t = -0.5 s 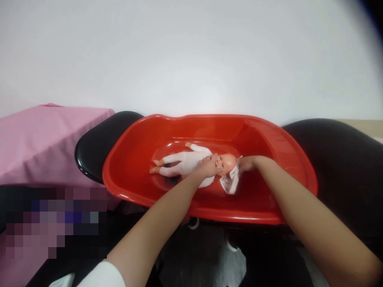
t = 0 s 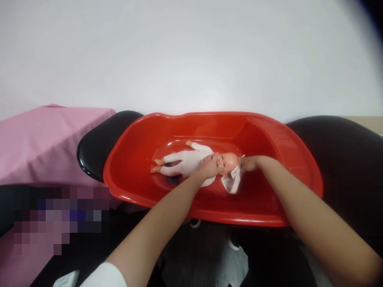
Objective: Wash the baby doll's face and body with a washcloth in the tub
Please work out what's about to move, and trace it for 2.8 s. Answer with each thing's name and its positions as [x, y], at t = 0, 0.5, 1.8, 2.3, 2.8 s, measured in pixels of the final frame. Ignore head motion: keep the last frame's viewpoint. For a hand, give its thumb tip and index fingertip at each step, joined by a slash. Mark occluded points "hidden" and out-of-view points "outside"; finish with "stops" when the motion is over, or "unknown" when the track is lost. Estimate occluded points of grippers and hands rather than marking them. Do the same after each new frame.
white patterned washcloth: [233, 179] [222, 181] [223, 176] [222, 177] [219, 172]
right hand: [241, 178]/[236, 174] [229, 175]/[230, 176] [227, 159]/[223, 155] [230, 173]/[224, 155] unknown

